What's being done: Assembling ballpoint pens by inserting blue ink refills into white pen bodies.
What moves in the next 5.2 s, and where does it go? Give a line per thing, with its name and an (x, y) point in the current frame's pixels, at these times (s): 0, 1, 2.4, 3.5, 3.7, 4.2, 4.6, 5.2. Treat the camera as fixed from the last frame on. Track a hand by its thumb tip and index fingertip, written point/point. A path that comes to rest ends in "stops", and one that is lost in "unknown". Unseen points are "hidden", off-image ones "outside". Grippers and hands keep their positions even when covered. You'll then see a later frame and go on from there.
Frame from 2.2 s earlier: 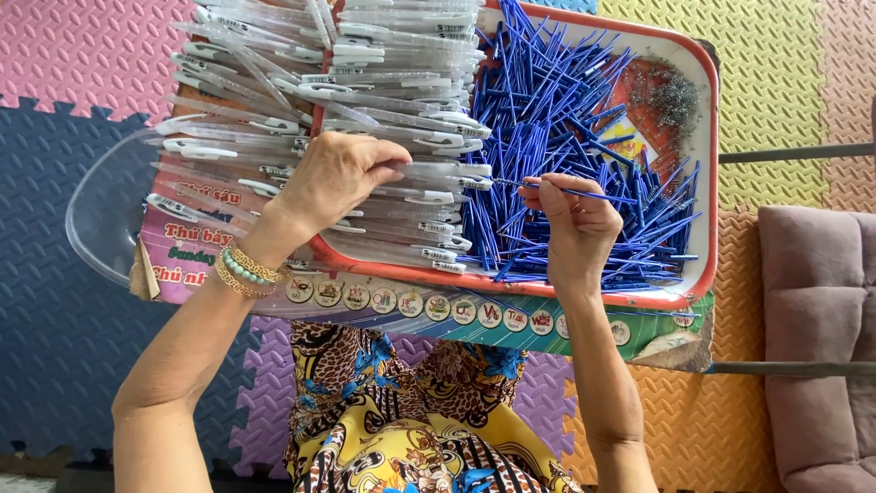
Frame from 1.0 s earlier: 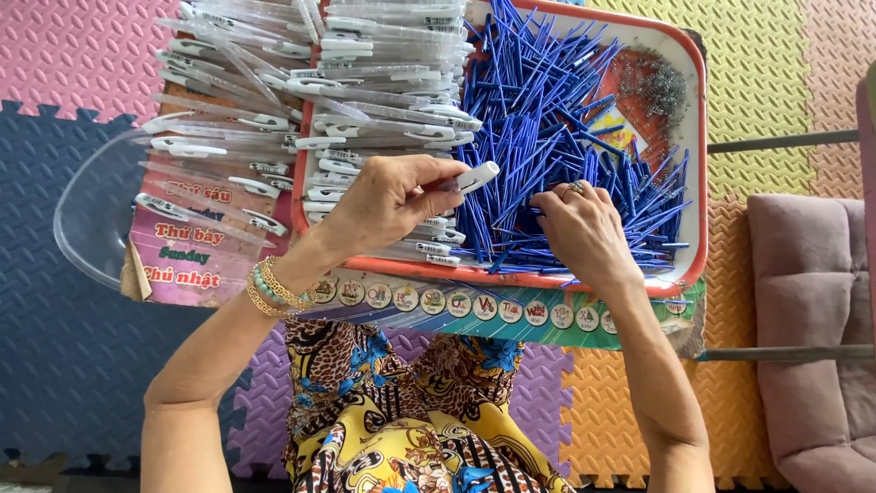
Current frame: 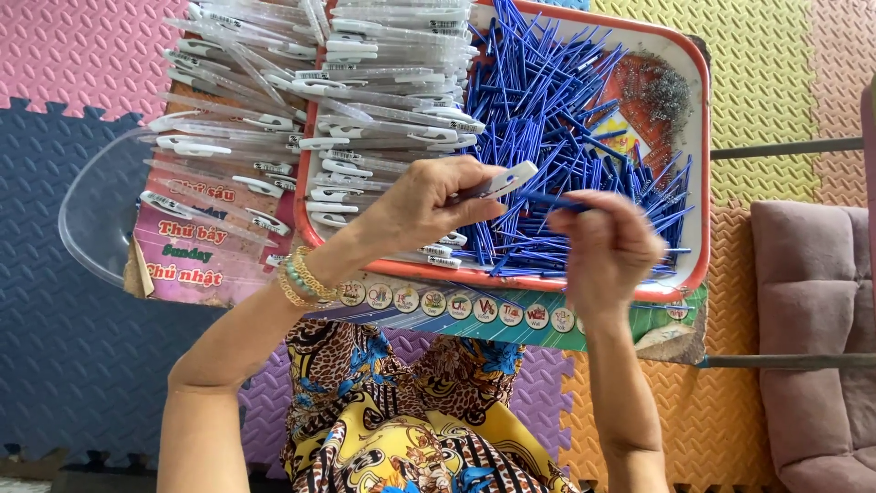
white translucent pen body: (486, 189) (470, 204) (470, 207) (474, 221) (472, 228) (480, 214) stops
left hand: (505, 208)/(504, 205) (483, 220)/(502, 194) (475, 225)/(488, 202) (480, 237)/(498, 214) (474, 246)/(493, 225) (479, 228)/(496, 202) (483, 230)/(498, 204) (492, 231)/(504, 204)
right hand: (584, 209)/(584, 200) (584, 199)/(580, 194) (524, 217)/(524, 197) (533, 217)/(528, 212) (524, 225)/(519, 218) (582, 201)/(575, 198) (544, 214)/(531, 199) (546, 207)/(553, 186)

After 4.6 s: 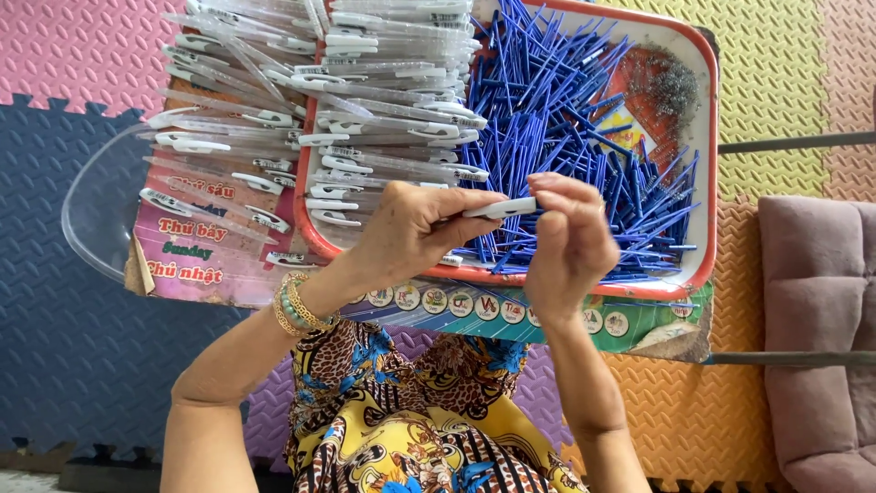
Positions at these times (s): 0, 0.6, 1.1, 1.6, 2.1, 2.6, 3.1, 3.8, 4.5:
white translucent pen body: (483, 211) (488, 210) (322, 108) hidden hidden hidden hidden hidden hidden
thin blue ink refill: hidden hidden hidden hidden (641, 175) (651, 186) (648, 189) (646, 189) (646, 197)
left hand: (487, 228)/(502, 201) (496, 229)/(508, 201) (291, 156)/(290, 140) (137, 184)/(96, 155) (489, 181)/(499, 190) (509, 197)/(508, 181) (500, 184)/(509, 179) (518, 191)/(509, 197) (513, 182)/(510, 186)
right hand: (549, 211)/(536, 195) (552, 205)/(559, 183) (544, 163)/(545, 149) (522, 176)/(528, 178) (649, 176)/(640, 180) (648, 193)/(639, 194) (645, 193)/(635, 196) (641, 195)/(630, 196) (643, 197)/(640, 196)

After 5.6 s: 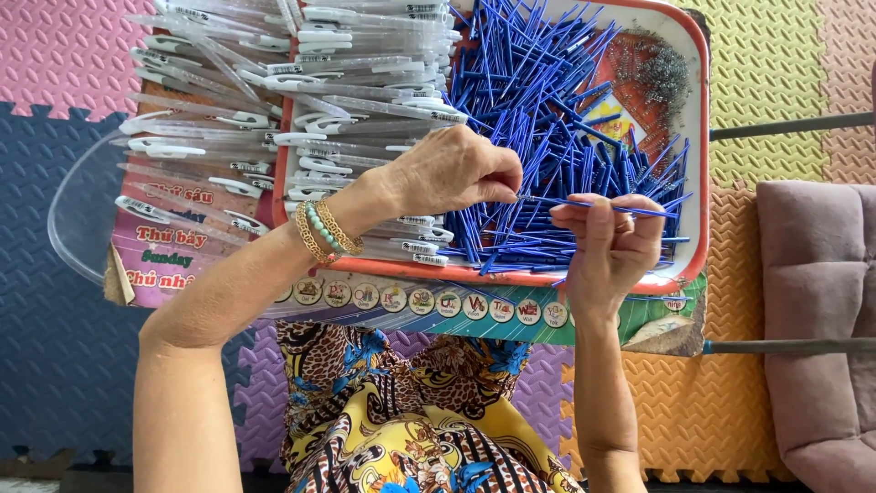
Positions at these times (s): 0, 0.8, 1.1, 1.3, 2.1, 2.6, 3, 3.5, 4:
thin blue ink refill: (605, 207) (577, 188) (526, 175) (530, 168) (611, 123) hidden hidden hidden hidden
white translucent pen body: hidden (416, 165) (413, 166) (413, 166) (455, 152) (486, 158) (482, 169) (474, 176) (469, 193)
dark blue pen plunger: hidden hidden hidden hidden hidden hidden hidden (644, 161) (580, 154)
left hand: (516, 194)/(504, 195) (402, 176)/(406, 161) (405, 170)/(413, 159) (403, 168)/(413, 159) (447, 154)/(463, 139) (473, 176)/(488, 150) (466, 188)/(486, 163) (460, 188)/(492, 149) (461, 202)/(492, 167)
right hand: (608, 207)/(619, 205) (594, 188)/(593, 186) (521, 173)/(533, 169) (529, 164)/(540, 162) (587, 124)/(608, 112) (609, 151)/(614, 142) (620, 203)/(632, 177) (627, 168)/(647, 138) (598, 150)/(607, 140)

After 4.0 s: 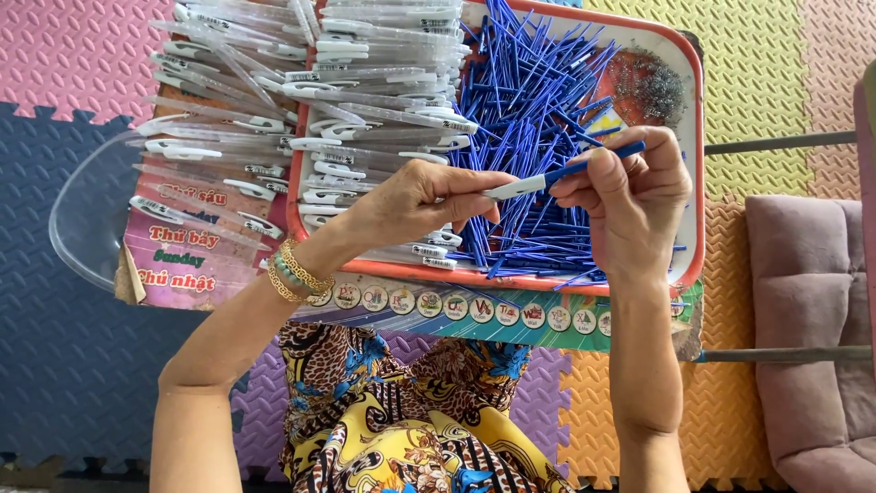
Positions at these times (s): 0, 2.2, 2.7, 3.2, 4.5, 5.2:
thin blue ink refill: hidden hidden hidden (629, 120) (628, 133) (580, 162)
right hand: (612, 156)/(619, 148) (657, 146)/(658, 137) (651, 141)/(648, 154) (629, 134)/(627, 138) (654, 118)/(651, 116) (590, 159)/(580, 151)

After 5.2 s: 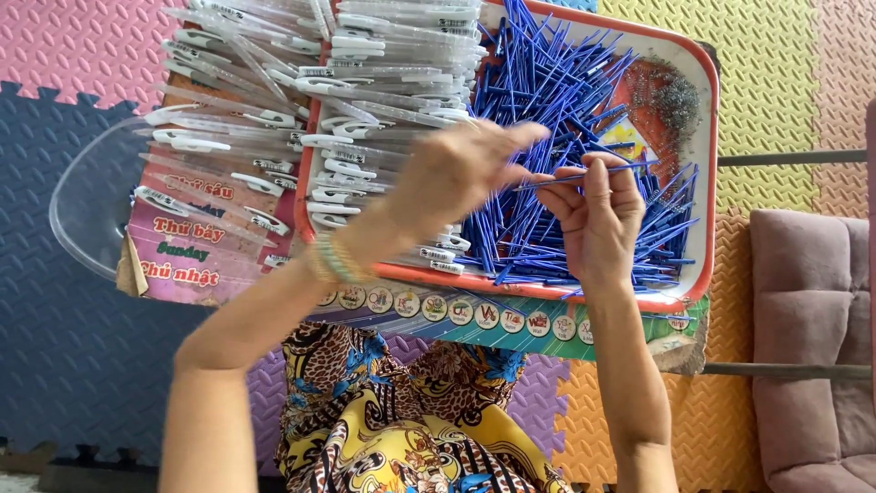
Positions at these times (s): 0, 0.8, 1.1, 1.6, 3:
thin blue ink refill: (591, 173) (596, 190) (612, 196) (620, 197) hidden
white translucent pen body: (326, 99) (327, 62) (402, 119) (457, 154) (484, 190)
left hand: (520, 165)/(535, 132) (333, 50)/(331, 32) (328, 89)/(320, 72) (383, 129)/(379, 117) (494, 208)/(506, 189)
right hand: (602, 170)/(592, 161) (604, 189)/(598, 175) (614, 203)/(615, 180) (629, 200)/(624, 183) (549, 191)/(554, 175)

